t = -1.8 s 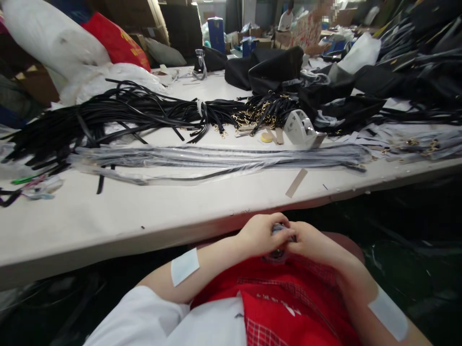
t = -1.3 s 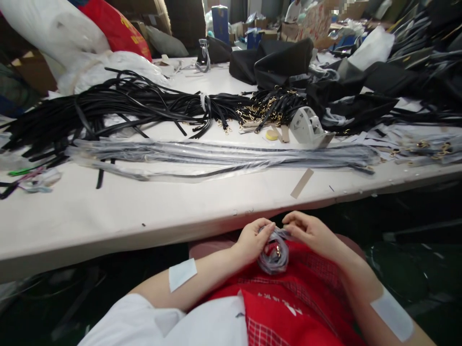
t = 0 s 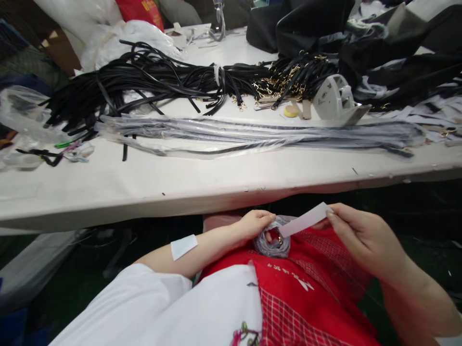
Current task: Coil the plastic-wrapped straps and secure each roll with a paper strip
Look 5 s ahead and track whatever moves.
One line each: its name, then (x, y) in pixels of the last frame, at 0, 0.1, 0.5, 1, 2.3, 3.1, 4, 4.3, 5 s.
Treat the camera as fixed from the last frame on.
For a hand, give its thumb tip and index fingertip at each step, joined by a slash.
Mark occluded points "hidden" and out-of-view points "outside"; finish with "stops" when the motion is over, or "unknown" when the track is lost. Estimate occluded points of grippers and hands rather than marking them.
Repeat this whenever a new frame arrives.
plastic-wrapped strap: (273, 239) (273, 239) (275, 244) (281, 246) (286, 243) (281, 218) hidden hidden (296, 179)
white and brown paper strip: (299, 217) (297, 223) (286, 222) (289, 228) (288, 221) (293, 207) hidden hidden (303, 173)
left hand: (280, 215)/(279, 228) (280, 215)/(279, 228) (282, 221)/(279, 231) (292, 228)/(287, 239) (291, 231)/(288, 209) (298, 200)/(292, 202) unknown

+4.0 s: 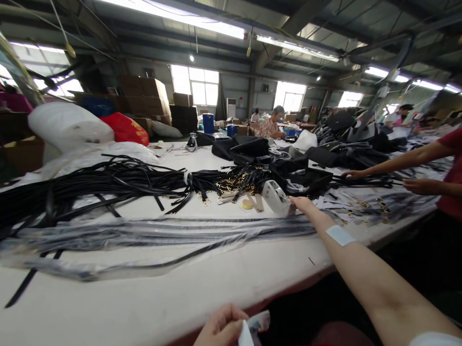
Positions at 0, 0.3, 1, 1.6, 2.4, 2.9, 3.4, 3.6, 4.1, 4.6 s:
plastic-wrapped strap: hidden hidden (267, 283) (266, 275) (270, 286) (304, 153) (297, 181) stops
plastic-wrapped strap: (199, 251) (199, 251) (199, 251) (199, 251) (199, 251) (199, 251) (199, 249) (211, 281) outside outside

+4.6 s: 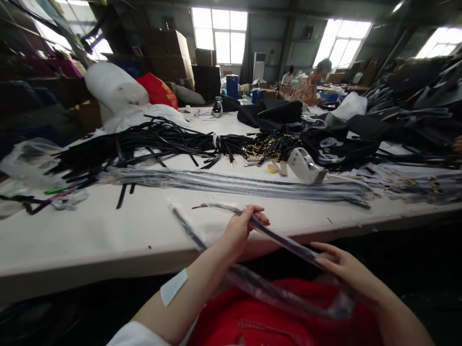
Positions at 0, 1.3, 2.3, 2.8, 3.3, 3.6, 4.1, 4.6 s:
plastic-wrapped strap: (336, 308) (287, 247) (286, 249) (286, 234) (264, 259) (307, 244) (288, 237) (266, 243)
left hand: (255, 204)/(263, 211) (282, 236)/(275, 246) (275, 239)/(267, 257) (282, 233)/(285, 245) (265, 199)/(268, 196) (293, 251)/(293, 262) (287, 218)/(294, 238) (250, 194)/(257, 197)
right hand: (314, 260)/(306, 245) (296, 257)/(301, 267) (296, 263)/(292, 255) (288, 238)/(289, 255) (258, 303)/(251, 321) (336, 231)/(323, 267) (285, 247)/(276, 235) (277, 330)/outside

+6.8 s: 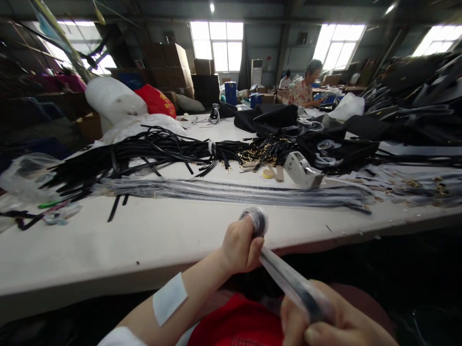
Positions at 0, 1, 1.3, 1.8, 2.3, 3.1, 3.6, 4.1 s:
plastic-wrapped strap: (256, 226) (282, 249) (270, 224) (283, 247) (285, 256) (273, 260) (282, 249) (283, 270)
left hand: (265, 241)/(265, 234) (271, 218)/(296, 253) (282, 239)/(283, 224) (312, 320)/(288, 268) (297, 265)/(271, 256) (282, 244)/(273, 273) (270, 214)/(277, 241) (284, 253)/(278, 246)
right hand: (309, 345)/outside (273, 267)/(274, 280) (262, 304)/(264, 310) (277, 309)/(272, 306) unknown

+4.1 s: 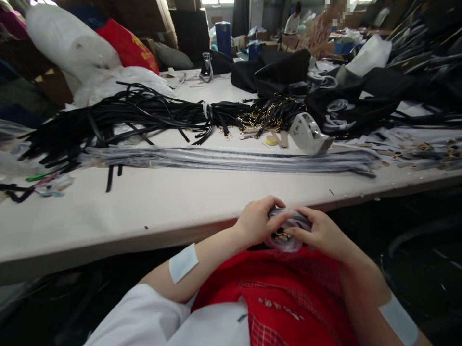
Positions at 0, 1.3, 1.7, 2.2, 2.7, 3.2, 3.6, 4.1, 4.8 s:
plastic-wrapped strap: (287, 229) (287, 245) (259, 181) (260, 181) (261, 180) (259, 184) (270, 253) (272, 262) (272, 264)
white and brown paper strip: hidden hidden hidden hidden hidden (347, 140) (280, 189) stops
left hand: (290, 215)/(283, 209) (285, 232)/(281, 240) (261, 166)/(259, 173) (259, 169)/(259, 174) (259, 169)/(260, 173) (261, 169)/(260, 177) (277, 232)/(275, 239) (277, 240)/(275, 248) (278, 242)/(275, 249)
right hand: (284, 230)/(282, 221) (293, 257)/(293, 257) (316, 187)/(315, 192) (334, 143)/(336, 142) (321, 144)/(324, 141) (373, 145)/(366, 149) (296, 202)/(290, 199) (289, 195)/(288, 196) (289, 195)/(288, 198)

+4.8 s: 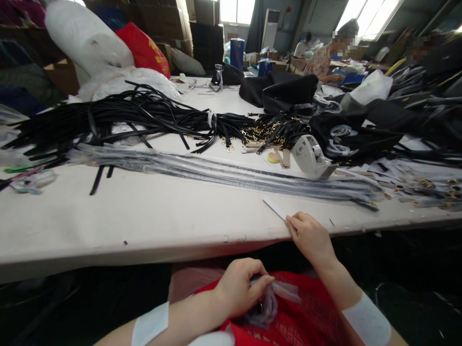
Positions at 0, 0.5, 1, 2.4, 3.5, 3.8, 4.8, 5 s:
plastic-wrapped strap: (263, 306) (263, 306) (251, 304) (269, 338) (265, 331) (263, 327) (253, 292) (262, 275)
white and brown paper strip: (276, 210) (279, 201) (274, 275) (260, 338) (268, 291) (264, 289) (267, 279) (263, 269)
left hand: (272, 279)/(268, 285) (271, 283)/(267, 289) (258, 264)/(253, 276) (269, 297)/(255, 314) (270, 298)/(265, 318) (263, 288)/(257, 305) (272, 267)/(267, 271) (271, 260)/(266, 260)
right hand: (288, 221)/(287, 223) (295, 211)/(293, 214) (294, 273)/(281, 274) (281, 283)/(286, 294) (267, 280)/(270, 300) (270, 286)/(274, 306) (282, 301)/(265, 265) (296, 256)/(293, 235)

